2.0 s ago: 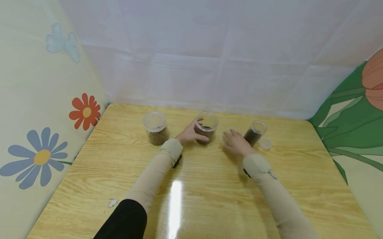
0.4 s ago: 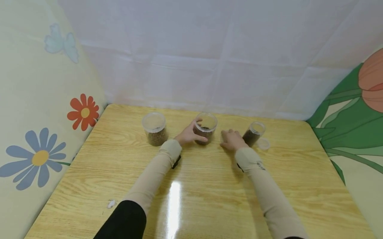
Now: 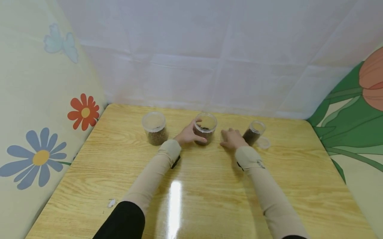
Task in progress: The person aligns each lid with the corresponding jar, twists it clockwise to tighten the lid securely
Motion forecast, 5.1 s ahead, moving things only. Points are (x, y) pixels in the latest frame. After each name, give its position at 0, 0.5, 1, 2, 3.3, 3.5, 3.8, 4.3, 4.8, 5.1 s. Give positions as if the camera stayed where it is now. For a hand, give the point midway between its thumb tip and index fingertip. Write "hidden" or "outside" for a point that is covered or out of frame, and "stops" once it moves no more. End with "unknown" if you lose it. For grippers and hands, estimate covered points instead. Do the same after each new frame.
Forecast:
wide clear jar of dark tea leaves: (205, 130) (204, 132) (203, 133) (202, 137) (201, 144) (202, 144) (201, 147) (201, 149) (201, 152) (201, 154)
wide clear plastic lid: (227, 138) (226, 139) (227, 142) (230, 146) (231, 150) stops
left hand: (205, 129) (204, 132) (204, 132) (203, 137) (202, 144) (202, 145) (202, 148) (202, 151) (202, 153) (202, 156)
right hand: (223, 138) (223, 139) (223, 140) (226, 144) (228, 147) stops

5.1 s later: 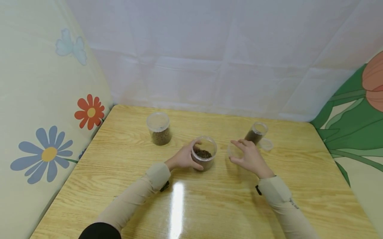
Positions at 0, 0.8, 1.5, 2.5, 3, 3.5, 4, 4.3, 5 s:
wide clear jar of dark tea leaves: (203, 154) (203, 160) (203, 164) stops
wide clear plastic lid: (236, 151) (236, 151) (237, 151) (238, 151) (239, 151) (239, 152) (237, 154) (236, 155) (225, 160)
left hand: (205, 156) (204, 162) (204, 165) (203, 166) (202, 165) (201, 165) (202, 166) stops

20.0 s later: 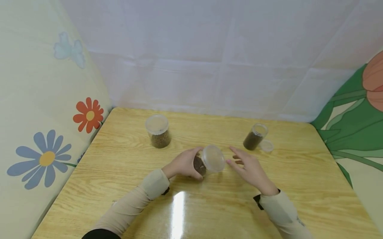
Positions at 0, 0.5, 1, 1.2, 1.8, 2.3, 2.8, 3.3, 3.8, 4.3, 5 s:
wide clear jar of dark tea leaves: (206, 163) (205, 158) (205, 155) (205, 154) (203, 149) (203, 146) (203, 141) (203, 136) stops
wide clear plastic lid: (213, 159) (210, 154) (207, 149) (207, 148) (204, 142) (204, 139) (204, 134) (204, 129) (204, 127) stops
left hand: (206, 165) (205, 161) (206, 158) (205, 157) (204, 152) (205, 148) (205, 144) (204, 140) (204, 138) (203, 137) (194, 148)
right hand: (230, 156) (234, 159) (236, 161) (235, 162) (236, 163) (235, 163) (235, 164) (235, 165) (235, 165) (236, 165) (241, 170)

